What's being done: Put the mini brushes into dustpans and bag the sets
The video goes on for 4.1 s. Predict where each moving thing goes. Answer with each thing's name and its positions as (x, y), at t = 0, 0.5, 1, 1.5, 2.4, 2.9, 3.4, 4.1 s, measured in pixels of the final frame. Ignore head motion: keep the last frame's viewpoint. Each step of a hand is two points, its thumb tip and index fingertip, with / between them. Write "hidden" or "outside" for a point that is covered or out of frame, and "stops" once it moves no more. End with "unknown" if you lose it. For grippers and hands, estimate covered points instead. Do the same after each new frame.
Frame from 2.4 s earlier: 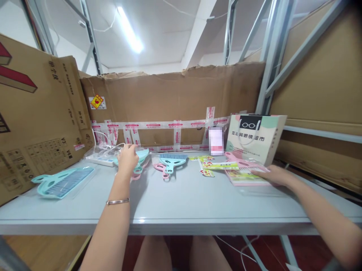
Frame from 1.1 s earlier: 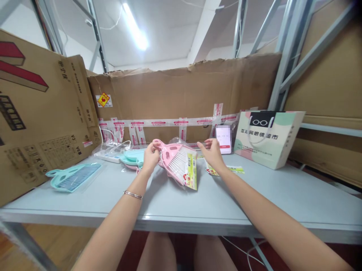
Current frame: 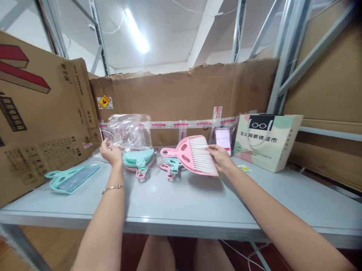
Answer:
pink dustpan: (195, 156) (192, 155) (183, 157) (168, 142) (151, 143) (184, 169) (183, 167) (181, 167)
pink mini brush: (193, 154) (190, 153) (182, 155) (201, 135) (185, 153) (207, 141) (203, 145) (202, 146)
clear plastic bag: (129, 132) (69, 172) stops
left hand: (117, 145)/(113, 138) (159, 151)/(160, 144) (168, 151)/(170, 141) (158, 142)/(156, 136) (131, 134)/(130, 124) (183, 146)/(188, 141) (180, 147)/(180, 138) (178, 148)/(179, 143)
right hand: (203, 148)/(207, 147) (201, 150)/(205, 148) (195, 150)/(199, 148) (198, 141)/(197, 135) (185, 157)/(183, 158) (204, 142)/(208, 142) (202, 145)/(205, 145) (208, 142)/(208, 141)

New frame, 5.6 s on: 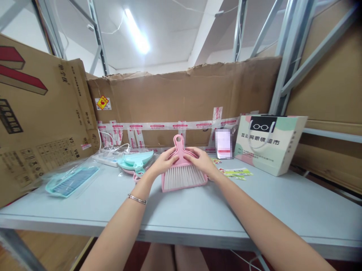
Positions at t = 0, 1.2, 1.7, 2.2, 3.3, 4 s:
pink dustpan: (183, 169) (180, 170) (180, 171) (181, 171) (181, 163) (183, 156)
pink mini brush: (182, 166) (180, 167) (179, 168) (181, 168) (179, 157) (181, 151)
yellow-green label card: hidden (235, 169) (233, 171) hidden (182, 166) (183, 161)
left hand: (180, 156)/(183, 147) (175, 157)/(177, 151) (176, 158)/(177, 152) (177, 163)/(176, 164) (179, 165)/(179, 154) (177, 159)/(176, 146)

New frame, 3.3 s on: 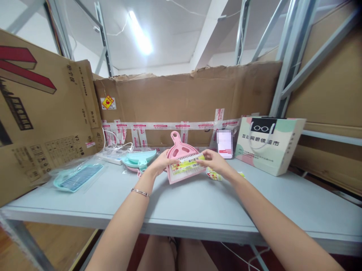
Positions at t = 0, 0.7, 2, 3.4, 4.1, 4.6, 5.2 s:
pink dustpan: (184, 161) (186, 155) (192, 151) (190, 158) (185, 169) (187, 165) (191, 150)
pink mini brush: (183, 156) (184, 150) (191, 147) (187, 153) (181, 163) (184, 161) (190, 147)
clear plastic bag: (74, 172) (74, 172) hidden (164, 142) (171, 144) (176, 149) (186, 141)
yellow-green label card: (188, 162) (188, 157) (196, 153) (196, 159) (189, 167) (187, 162) (194, 154)
left hand: (182, 163)/(182, 153) (181, 157)/(180, 145) unknown
right hand: (195, 162)/(200, 159) (190, 163)/(188, 160) (195, 157)/(194, 154) (193, 162)/(191, 158) (189, 169)/(186, 164) (188, 166)/(187, 161) (193, 158)/(194, 152)

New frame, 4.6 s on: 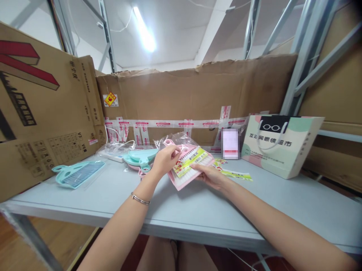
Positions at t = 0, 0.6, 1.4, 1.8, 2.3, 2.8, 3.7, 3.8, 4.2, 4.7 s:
pink dustpan: (189, 165) (194, 149) (192, 161) (188, 158) (185, 156) (185, 151) (192, 147) (191, 147) (186, 143) (189, 143)
pink mini brush: (186, 160) (193, 145) (191, 156) (188, 154) (185, 153) (185, 148) (191, 143) (190, 143) (185, 140) (189, 140)
clear plastic bag: (178, 148) (188, 139) (189, 154) (188, 155) (186, 154) (186, 151) (192, 151) (191, 151) (188, 145) (191, 145)
yellow-green label card: (190, 161) (198, 153) (193, 162) (189, 158) (186, 156) (185, 152) (192, 150) (192, 150) (186, 147) (189, 148)
left hand: (179, 154)/(180, 154) (184, 150)/(179, 146) (182, 161)/(180, 158) (177, 154)/(179, 156) (177, 157)/(175, 157) (178, 157)/(177, 158) (179, 156)/(177, 142) (183, 163)/(183, 148) (174, 147)/(175, 150) (184, 157)/(179, 149)
right hand: (191, 165)/(189, 160) (196, 157)/(197, 151) (200, 159)/(196, 159) (206, 156)/(197, 153) (203, 156)/(201, 157) (201, 159)/(202, 159) (206, 156)/(208, 152) (206, 156)/(207, 152) (197, 165)/(203, 141) (210, 149)/(207, 150)

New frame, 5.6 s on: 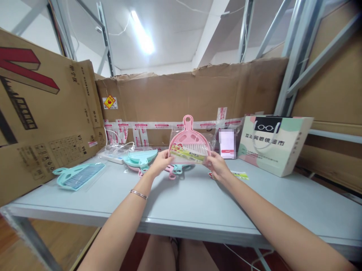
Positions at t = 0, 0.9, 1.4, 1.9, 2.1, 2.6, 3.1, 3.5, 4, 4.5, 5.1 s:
pink dustpan: (189, 145) (235, 161) (246, 170) (256, 178) stops
pink mini brush: (189, 142) (233, 157) (244, 166) (254, 174) stops
clear plastic bag: (191, 146) (237, 162) (249, 172) (260, 181) stops
yellow-green label card: (188, 154) (236, 169) (248, 177) (257, 183) stops
teal dustpan: (140, 157) (140, 157) (140, 157) (149, 148) (152, 145) (194, 171) (186, 160) (181, 154) (157, 138) (184, 165) (187, 171)
teal mini brush: hidden (180, 161) (180, 161) (180, 161) (180, 161) hidden hidden hidden (214, 137) (186, 161) (189, 166)
left hand: (177, 158)/(177, 154) (175, 147)/(172, 144) (162, 146)/(164, 143) unknown
right hand: (206, 161)/(206, 154) (255, 163)/(256, 161) unknown

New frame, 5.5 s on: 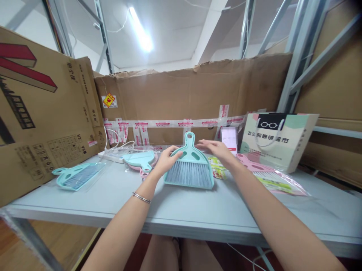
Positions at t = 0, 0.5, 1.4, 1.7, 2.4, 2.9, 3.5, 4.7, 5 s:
teal dustpan: (189, 167) (183, 156) (184, 162) (186, 161) (182, 148) (185, 148) (192, 143) (184, 159) (181, 163)
teal mini brush: (189, 163) (182, 153) (184, 156) (185, 155) (180, 143) (183, 143) (189, 138) (179, 154) (178, 158)
yellow-green label card: (218, 166) (216, 164) (183, 165) (184, 164) (185, 152) (188, 149) (195, 143) (188, 154) (184, 158)
clear plastic bag: hidden hidden hidden hidden (116, 154) (116, 154) (141, 148) (169, 142) (175, 144)
left hand: (182, 152)/(181, 152) (173, 144)/(172, 145) (176, 149)/(179, 153) (176, 148)/(182, 151) (177, 152)/(173, 145) (161, 140)/(159, 137) (131, 158)/(141, 155) (166, 151)/(167, 153) (171, 152)/(175, 154)
right hand: (201, 143)/(198, 145) (215, 168)/(215, 162) (184, 162)/(185, 163) (183, 163)/(187, 163) (201, 141)/(209, 140) (191, 150)/(192, 147) (196, 147)/(198, 142) (189, 155)/(190, 152) (187, 157)/(187, 154)

